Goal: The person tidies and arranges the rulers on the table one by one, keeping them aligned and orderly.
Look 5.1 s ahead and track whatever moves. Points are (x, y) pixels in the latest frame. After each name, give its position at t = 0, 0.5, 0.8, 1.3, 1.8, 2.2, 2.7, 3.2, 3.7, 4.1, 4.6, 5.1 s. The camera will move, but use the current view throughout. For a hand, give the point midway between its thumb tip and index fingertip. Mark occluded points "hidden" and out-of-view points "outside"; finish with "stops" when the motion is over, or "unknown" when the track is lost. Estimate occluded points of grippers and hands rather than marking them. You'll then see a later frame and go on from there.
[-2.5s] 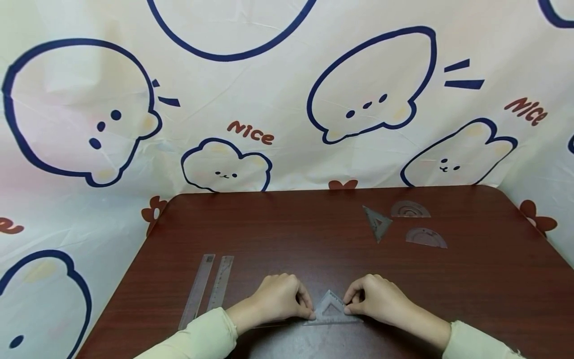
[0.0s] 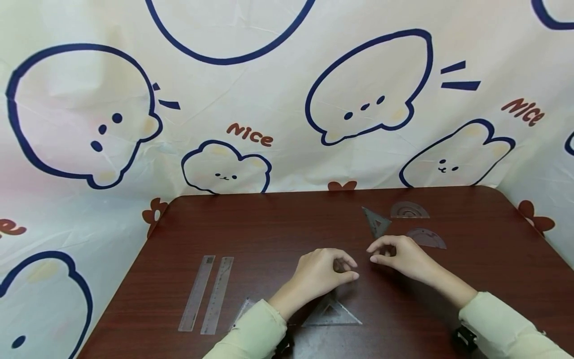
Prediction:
left hand: (351, 272) (366, 260) (372, 253) (374, 238) (369, 231) (368, 235) stops
right hand: (364, 255) (370, 241) (371, 234) (372, 222) (370, 216) (367, 215) (361, 213) (358, 213) (358, 212) (358, 211) stops

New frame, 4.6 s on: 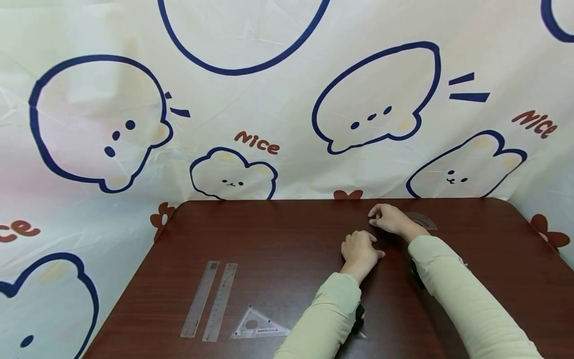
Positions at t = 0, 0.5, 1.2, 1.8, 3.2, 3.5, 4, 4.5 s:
dark grey-green set square: (380, 232) (383, 232) (382, 230) (384, 229) (385, 226) (390, 228) (394, 240) (394, 255)
left hand: (376, 248) (374, 247) (378, 244) (377, 242) (379, 240) (383, 244) (387, 257) (387, 273)
right hand: (363, 219) (365, 216) (363, 212) (367, 209) (390, 223) (395, 227) (400, 236) (400, 250)

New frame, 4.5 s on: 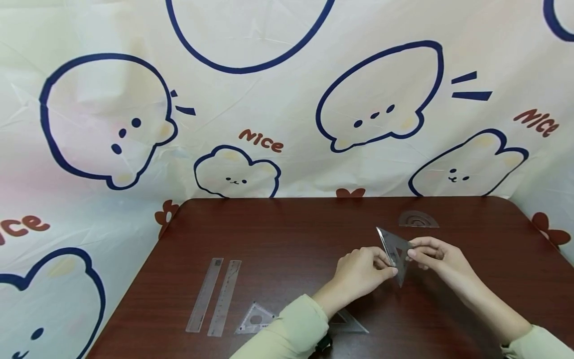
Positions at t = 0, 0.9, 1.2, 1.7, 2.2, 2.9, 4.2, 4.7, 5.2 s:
dark grey-green set square: (396, 251) (403, 275) (408, 285) (412, 299) (408, 312) (403, 319) stops
left hand: (390, 269) (376, 270) (374, 274) (374, 295) (372, 318) (370, 334) (374, 327) (381, 315) (394, 302)
right hand: (402, 247) (405, 264) (408, 271) (409, 284) (400, 294) (395, 304) (397, 303) (398, 295) (406, 279)

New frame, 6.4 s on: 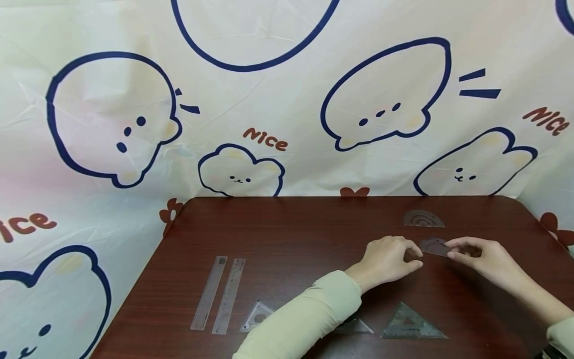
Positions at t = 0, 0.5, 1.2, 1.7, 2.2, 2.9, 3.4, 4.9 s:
left hand: (417, 261) (420, 254) (424, 246) (421, 242) (423, 244) (425, 244) (428, 246) (429, 248)

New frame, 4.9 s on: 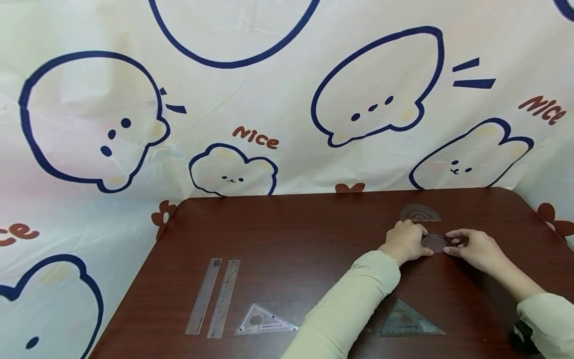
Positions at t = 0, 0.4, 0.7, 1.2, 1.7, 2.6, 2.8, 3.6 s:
right hand: (441, 242) (449, 244) (442, 250) (439, 252) (438, 250) (446, 245) (449, 245) (454, 245)

